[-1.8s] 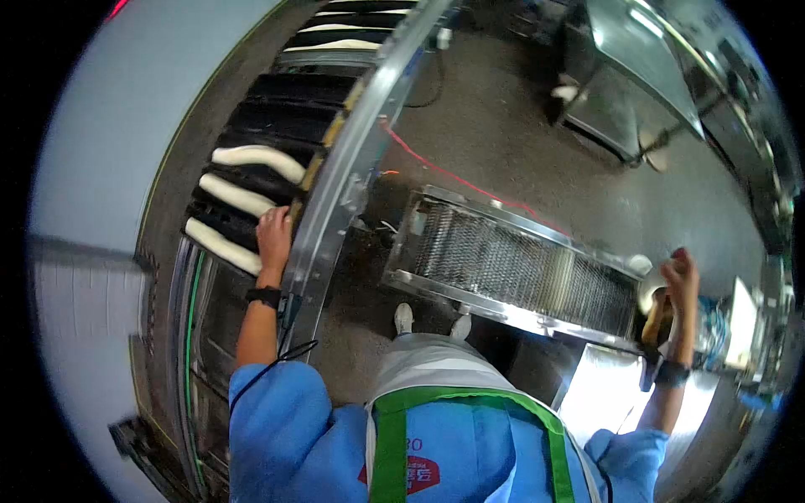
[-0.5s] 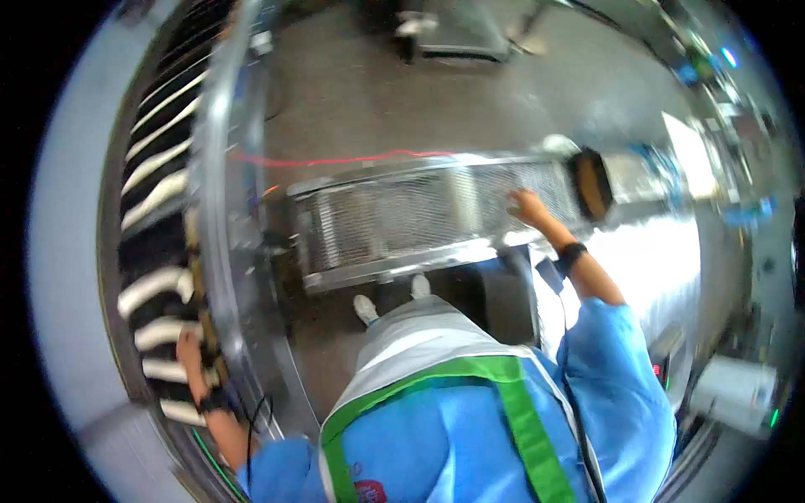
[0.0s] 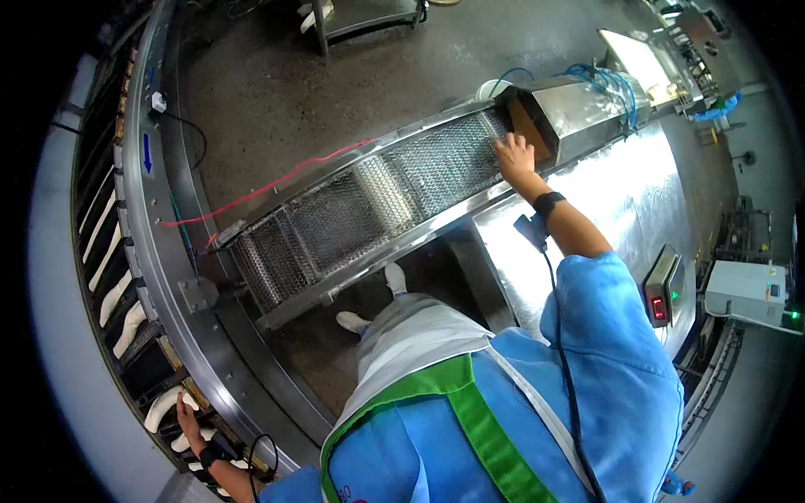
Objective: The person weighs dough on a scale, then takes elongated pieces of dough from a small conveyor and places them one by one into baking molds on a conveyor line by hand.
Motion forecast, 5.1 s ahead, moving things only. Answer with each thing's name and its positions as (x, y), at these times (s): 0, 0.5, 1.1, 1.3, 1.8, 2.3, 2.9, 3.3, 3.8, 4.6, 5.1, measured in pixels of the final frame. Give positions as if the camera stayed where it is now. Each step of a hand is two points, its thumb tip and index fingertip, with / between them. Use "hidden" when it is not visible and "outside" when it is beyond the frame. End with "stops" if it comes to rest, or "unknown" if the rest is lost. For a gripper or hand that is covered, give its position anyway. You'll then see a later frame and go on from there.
long white dough piece: (163, 405) (158, 411) (182, 458) (190, 470) outside outside outside outside hidden hidden hidden
long white dough piece: hidden hidden outside (161, 490) (187, 496) (187, 496) (187, 496) (187, 496) hidden hidden hidden
long white dough piece: hidden hidden hidden hidden hidden hidden hidden hidden (294, 82) (294, 82) (235, 138)
left hand: (185, 403)/(180, 394) (187, 401)/(175, 392) (204, 424)/(187, 421) (216, 427)/(199, 427) (194, 430)/(177, 428) (158, 309)/(134, 307) (154, 314)/(134, 318) (154, 319)/(137, 322) (142, 315)/(126, 314) (136, 293)/(123, 292) (149, 325)/(144, 326)
right hand: (503, 159)/(497, 145) (496, 117)/(491, 105) unknown

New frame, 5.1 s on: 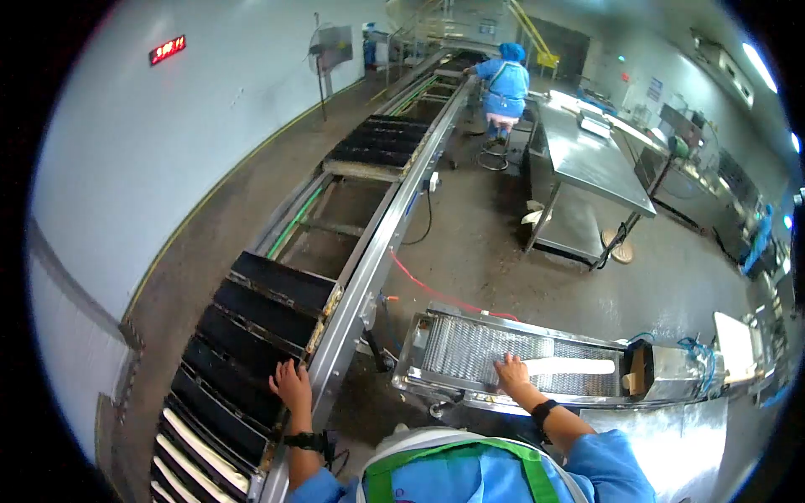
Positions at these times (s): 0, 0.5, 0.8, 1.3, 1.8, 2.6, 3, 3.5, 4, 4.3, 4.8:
long white dough piece: (566, 366) (499, 350) (472, 295) (324, 163) (298, 262) (298, 262) (298, 262) (299, 269) (302, 275) (307, 264) (307, 264)
long white dough piece: hidden (609, 376) (609, 376) (609, 376) (609, 376) (533, 344) (411, 220) (329, 246) stops
long white dough piece: hidden hidden hidden hidden hidden hidden hidden hidden (584, 330) (568, 316) (417, 187)
left hand: (301, 370)/(292, 362) (278, 389)/(265, 387) (269, 381)/(254, 372) (279, 377)/(269, 368) (306, 356)/(301, 345) (348, 355)/(343, 342) (320, 310)/(314, 300) (315, 276)/(308, 276) (323, 287)/(316, 281) (338, 283)/(333, 279) (343, 280)/(341, 277)
right hand: (501, 381)/(498, 364) (512, 335)/(510, 325) (522, 248)/(522, 240) (389, 122)/(385, 121) (489, 328)/(481, 316) (526, 341)/(526, 323) (442, 183)/(445, 167) (446, 276)/(441, 264) (583, 347)/(580, 326) (559, 315)/(562, 302) (454, 165)/(452, 162)

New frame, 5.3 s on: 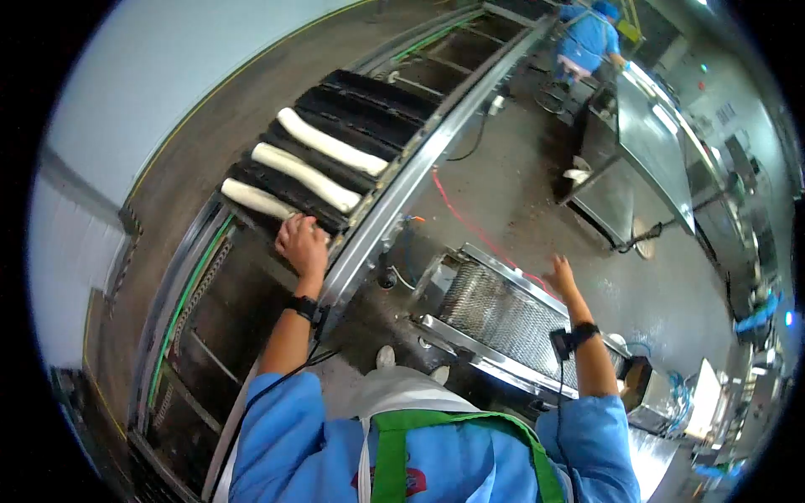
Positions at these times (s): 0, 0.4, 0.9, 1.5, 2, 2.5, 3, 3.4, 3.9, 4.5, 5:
long white dough piece: hidden (613, 382) (649, 304) (353, 116) stops
long white dough piece: hidden hidden hidden hidden hidden hidden (621, 380) (626, 297) (262, 213) stops
black five-slot baking mold: (330, 148) (330, 148) (330, 148) (330, 145) (329, 146) (322, 153) (300, 184) (276, 215) (247, 247) (215, 328) (215, 328)
left hand: (314, 230)/(312, 222) (325, 213)/(322, 211) (324, 219)/(322, 216) (311, 225)/(309, 220) (306, 228)/(305, 226) (295, 241)/(291, 238) (269, 283)/(267, 277) (286, 259)/(283, 248) (294, 289)/(290, 280) (382, 253)/(381, 242) (454, 284)/(455, 275)
right hand: (541, 275)/(546, 256) (599, 387)/(606, 374) (682, 283)/(682, 277) (452, 178)/(442, 165) (604, 371)/(610, 356) (609, 375)/(611, 372) (603, 359)/(607, 357) (688, 265)/(689, 259) (431, 224)/(408, 195) (555, 362)/(561, 355) (561, 380)/(562, 375)

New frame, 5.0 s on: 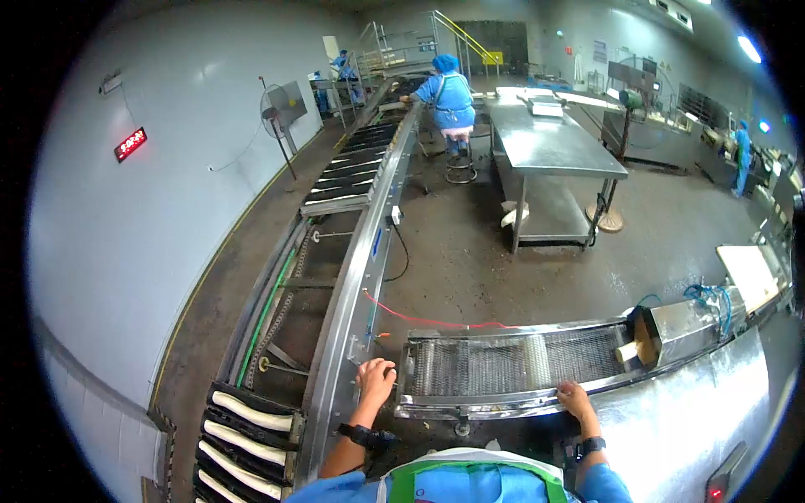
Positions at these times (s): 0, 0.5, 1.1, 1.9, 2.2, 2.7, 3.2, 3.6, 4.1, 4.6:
long white dough piece: (628, 352) (628, 352) (602, 352) (599, 355) (635, 405) (657, 477) (665, 458) (673, 424) (665, 422) (640, 396)
long white dough piece: hidden hidden hidden hidden hidden (630, 355) (630, 355) (617, 344) (591, 341) (516, 292)
left hand: (393, 374)/(392, 367) (416, 384)/(415, 378) (401, 403)/(399, 397) (514, 382)/(522, 359) (543, 382)/(553, 370) (621, 409)/(620, 406) (588, 361)/(595, 347) (587, 362)/(591, 352) (571, 363)/(575, 342) (517, 292)/(528, 304)
right hand: (558, 394)/(559, 390) (573, 393)/(581, 381) (602, 361)/(610, 339) (591, 366)/(593, 356) (619, 423)/(627, 407) (637, 497)/(645, 498) (644, 472)/(654, 477) (661, 458)/(669, 466) (645, 466)/(666, 451) (639, 437)/(655, 425)

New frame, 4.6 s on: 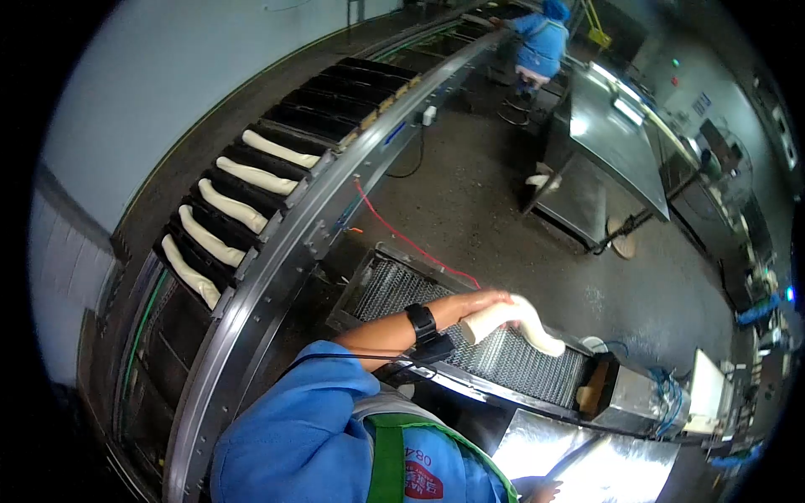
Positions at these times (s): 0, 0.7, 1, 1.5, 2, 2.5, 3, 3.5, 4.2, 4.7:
long white dough piece: (559, 455) (554, 406) (549, 374) (377, 91) (326, 141) stops
long white dough piece: (516, 314) (308, 127) (314, 157) stops
long white dough piece: hidden (557, 356) (557, 356) (541, 326) (526, 298) (512, 272) (477, 223) (394, 98) (346, 130) (346, 130)
black five-slot baking mold: (342, 98) (342, 98) (342, 98) (342, 98) (312, 111) (318, 116) (317, 118) (323, 120) (336, 128) (338, 127)
left hand: (512, 300)/(515, 314) (308, 127)/(316, 128) (321, 150)/(321, 147) (320, 165)/(317, 157) (319, 149)/(316, 143) (330, 154)/(324, 154) (335, 159)/(330, 159) (346, 154)/(343, 155) (365, 156)/(363, 157) (368, 155)/(365, 155)
right hand: (538, 479)/(556, 476) (543, 407)/(555, 408) (554, 353)/(559, 353) (351, 84)/(351, 86) (421, 189)/(422, 190) (486, 261)/(487, 247) (460, 208)/(461, 192) (411, 79)/(417, 75) (506, 253)/(513, 241) (493, 199)/(504, 188)

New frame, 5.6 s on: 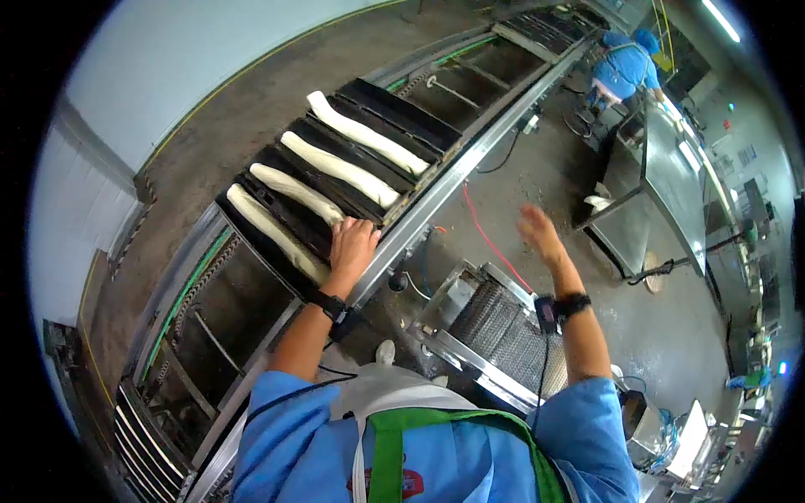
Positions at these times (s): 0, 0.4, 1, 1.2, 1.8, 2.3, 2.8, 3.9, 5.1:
long white dough piece: hidden (599, 405) (602, 394) (622, 374) (396, 133) (385, 149) (385, 149) (385, 149) hidden
long white dough piece: hidden hidden hidden hidden hidden (627, 368) (627, 368) (613, 350) (633, 336)
black five-slot baking mold: (337, 174) (358, 186) (364, 222) (349, 218) (331, 194) (327, 203) (370, 197) (307, 311) hidden
left hand: (379, 232)/(370, 230) (379, 235)/(369, 237) (347, 262)/(335, 262) (352, 266)/(340, 273) (359, 239)/(355, 233) (368, 189)/(360, 188) (396, 212)/(388, 208) (500, 248)/(499, 249) (565, 250)/(557, 254)
right hand: (518, 226)/(522, 208) (554, 383)/(561, 363) (569, 373)/(577, 360) (623, 339)/(638, 319) (460, 165)/(474, 131) (568, 297)/(564, 291) (595, 316)/(599, 305) (598, 336)/(604, 319) (697, 366)/(702, 359)

